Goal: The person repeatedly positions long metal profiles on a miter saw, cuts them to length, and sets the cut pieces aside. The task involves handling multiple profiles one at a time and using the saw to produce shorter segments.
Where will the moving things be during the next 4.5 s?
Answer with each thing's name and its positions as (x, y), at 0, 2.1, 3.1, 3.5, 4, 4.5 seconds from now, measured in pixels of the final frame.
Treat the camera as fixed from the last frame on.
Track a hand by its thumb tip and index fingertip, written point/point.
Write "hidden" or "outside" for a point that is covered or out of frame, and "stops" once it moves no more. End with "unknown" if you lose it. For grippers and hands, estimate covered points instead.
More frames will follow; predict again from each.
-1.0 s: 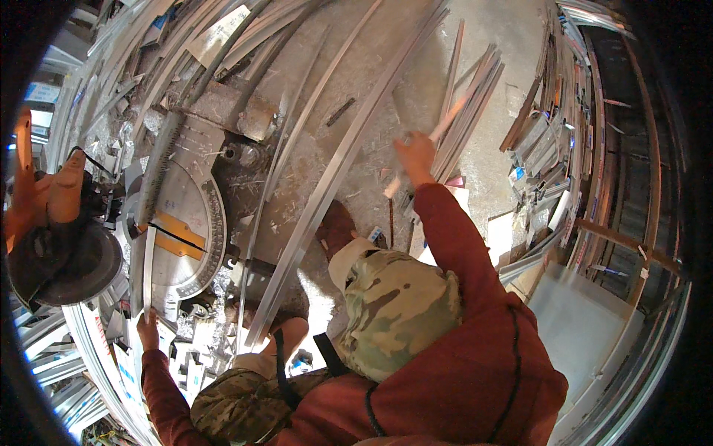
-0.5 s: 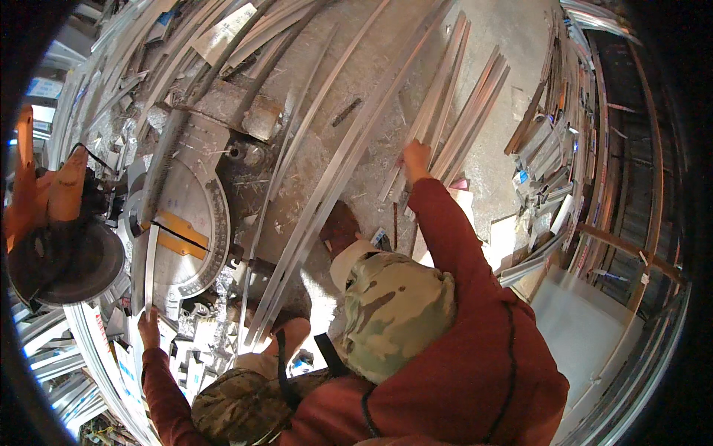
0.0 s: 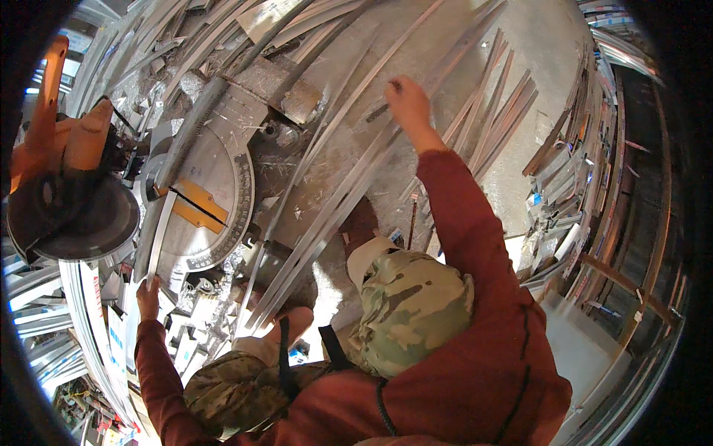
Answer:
orange and gray miter saw: (74, 190) (74, 190) (58, 173) (93, 201) (130, 210) (132, 194)
long aluminum profile: (157, 245) (197, 224) (176, 205) (169, 214) stops
left hand: (153, 278)/(151, 282) (170, 319)/(165, 324) (160, 254)/(156, 264) (161, 249)/(160, 257) stops
right hand: (388, 92)/(394, 89) (376, 20)/(371, 1) unknown

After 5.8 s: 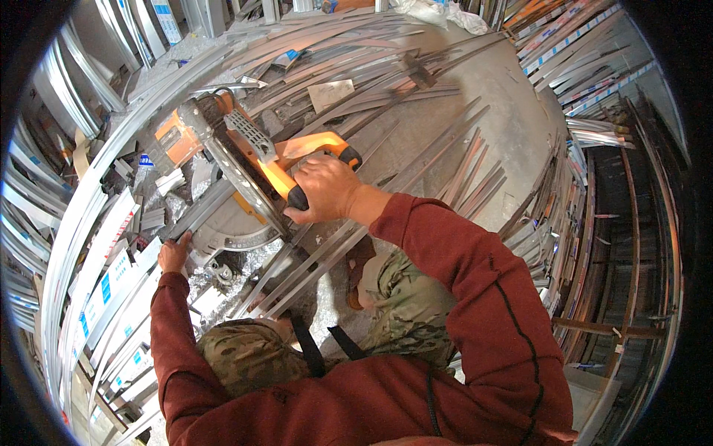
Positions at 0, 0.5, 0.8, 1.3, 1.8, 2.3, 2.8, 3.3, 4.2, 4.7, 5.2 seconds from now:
orange and gray miter saw: (243, 159) (238, 150) (214, 114) (214, 114) (214, 114) (214, 114) (214, 114) (214, 114) (218, 103) (238, 156) (242, 155)
long aluminum profile: (203, 215) (204, 214) (194, 231) (181, 246) (181, 244) (268, 234) (233, 226) (234, 198) (223, 200) (211, 211) (207, 215)
short aluminum profile segment: hidden hidden (327, 118) (331, 148) (439, 194) hidden hidden hidden hidden hidden hidden
left hand: (189, 233)/(176, 246) (190, 234)/(178, 249) (181, 247)/(169, 256) (160, 272)/(150, 278) (164, 270)/(157, 278) (248, 257)/(239, 261) (177, 289)/(168, 297) (163, 273)/(157, 289) (191, 232)/(180, 251) stops
right hand: (292, 212)/(308, 185) (281, 175)/(293, 149) (331, 95)/(328, 89) (337, 157)/(333, 147) (436, 207)/(431, 201) (348, 182)/(340, 166) (407, 130)/(413, 117) (426, 162)/(430, 154) (206, 57)/(233, 40) (286, 187)/(306, 166) (291, 205)/(309, 178)

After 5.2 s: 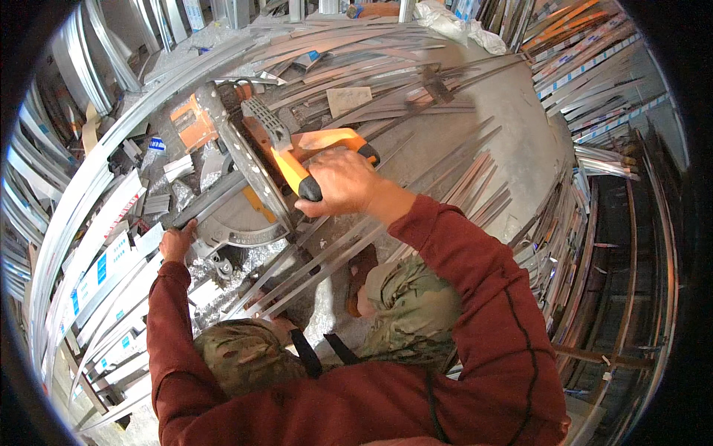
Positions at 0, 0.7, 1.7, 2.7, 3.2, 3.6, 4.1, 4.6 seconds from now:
orange and gray miter saw: (256, 151) (255, 153) (231, 104) stops
long aluminum profile: (212, 207) (212, 207) (202, 219) (200, 234) (294, 242) (287, 204) (279, 160) (262, 170)
short aluminum profile segment: hidden hidden (335, 124) (442, 204) hidden hidden hidden hidden
left hand: (195, 221)/(180, 236) (194, 221)/(178, 238) (187, 236)/(172, 244) (174, 260)/(165, 268) (258, 264)/(252, 260) (196, 270)/(186, 275) (166, 251)/(156, 262) (189, 232)/(173, 247)
right hand: (303, 206)/(323, 181) (305, 215)/(322, 188) (343, 90)/(343, 80) (443, 220)/(442, 211) (348, 216)/(341, 205) (393, 152)/(392, 144) (393, 128)/(398, 112) (374, 32)/(382, 18)

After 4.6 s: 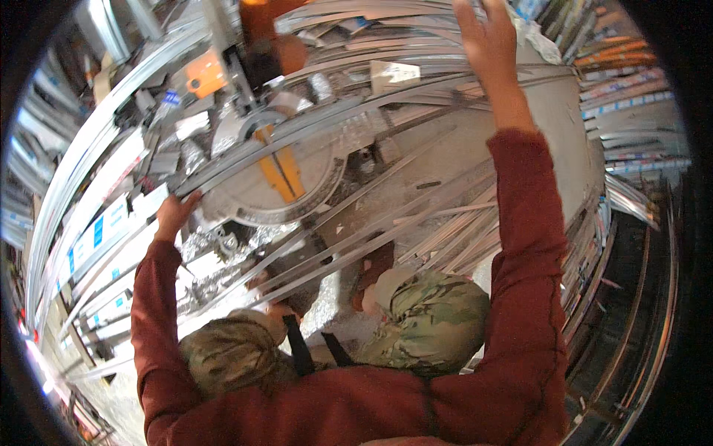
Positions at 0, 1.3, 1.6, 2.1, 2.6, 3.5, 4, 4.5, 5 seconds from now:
orange and gray miter saw: (251, 50) (279, 129) (278, 128) (279, 134) (282, 117) (236, 60) stops
long aluminum profile: (290, 137) (232, 167) (231, 168) (232, 168) (236, 165) (207, 189) (227, 209) (305, 238) (300, 188)
short aluminum profile segment: hidden hidden hidden hidden hidden (391, 157) (473, 208) (460, 209) hidden
left hand: (198, 195)/(180, 208) (207, 187)/(187, 197) (206, 188)/(186, 197) (206, 187)/(187, 199) (208, 186)/(187, 196) (174, 213)/(161, 227) (198, 227)/(190, 232) (276, 251)/(267, 253) (208, 232)/(200, 232)
right hand: (452, 12)/outside (329, 202)/(358, 171) (331, 205)/(355, 174) (331, 212)/(358, 181) (332, 201)/(360, 167) (402, 158)/(401, 149) (475, 221)/(474, 212) (365, 229)/(354, 210) (415, 153)/(414, 144)

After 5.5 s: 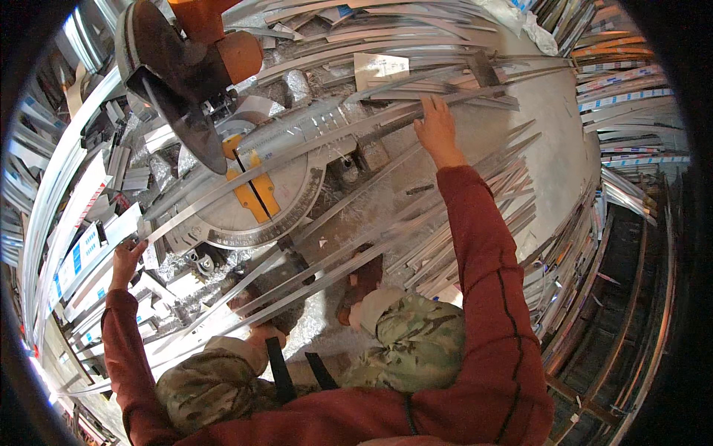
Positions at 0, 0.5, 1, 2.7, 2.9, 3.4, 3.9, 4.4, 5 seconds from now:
orange and gray miter saw: (184, 78) (184, 78) (216, 117) (240, 142) (240, 143) (240, 149) (183, 73) stops
long aluminum profile: (278, 159) (271, 139) (214, 179) (205, 182) (205, 182) (204, 182) (202, 188) (181, 219) (212, 235)
short aluminum profile segment: hidden hidden hidden hidden hidden hidden (355, 116) (358, 130) (456, 229)
left hand: (143, 245)/(136, 257) (153, 232)/(144, 242) (176, 209)/(161, 223) (175, 205)/(159, 218) (174, 205)/(160, 218) (175, 205)/(161, 216) (170, 215)/(157, 224) (154, 247)/(145, 258) (182, 258)/(170, 271)
right hand: (418, 119)/(425, 98) (484, 57)/(498, 45) (267, 62)/(288, 7) (306, 249)/(332, 203) (307, 249)/(331, 207) (307, 249)/(333, 208) (389, 64)/(392, 29) (359, 130)/(357, 124) (462, 230)/(463, 222)

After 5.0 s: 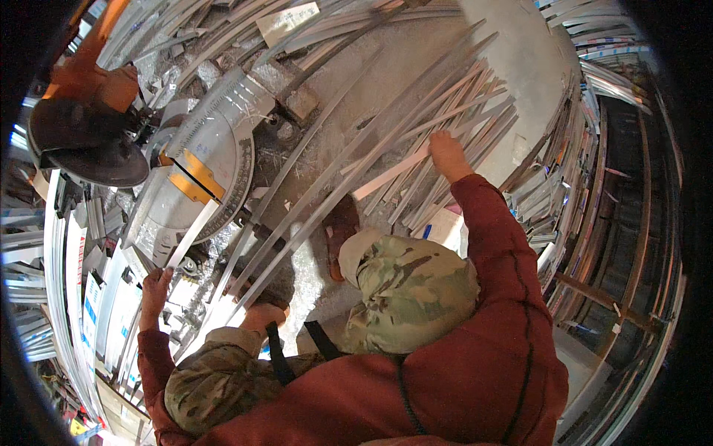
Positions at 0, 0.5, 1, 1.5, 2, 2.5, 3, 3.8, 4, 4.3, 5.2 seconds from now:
long aluminum profile: (189, 237) (195, 248) (243, 237) (249, 237) (272, 230) (291, 203) (276, 182) (289, 107) (304, 72) hidden hidden
short aluminum profile segment: (429, 151) (415, 137) hidden hidden hidden hidden hidden hidden hidden hidden hidden
long gray aluminum strip: (256, 214) (256, 214) (256, 214) (256, 214) (256, 214) (256, 214) (256, 214) (256, 214) (256, 214) (253, 234) (264, 261)
left hand: (169, 269)/(165, 285) (172, 274)/(169, 290) (210, 274)/(206, 277) (215, 276)/(211, 280) (231, 272)/(229, 273) (232, 274)/(227, 268) (233, 280)/(233, 275) (219, 245)/(239, 253) (209, 252)/(229, 260) (221, 270)/(222, 273) (233, 298)/(232, 292)
right hand: (434, 149)/(432, 141) (390, 161)/(380, 147) (408, 174)/(408, 168) (389, 222)/(384, 215) (347, 215)/(337, 204) (407, 99)/(400, 97) (352, 85)/(341, 83) (273, 133)/(273, 140) (301, 71)/(296, 81) (326, 17)/(319, 17) (335, 154)/(324, 145)

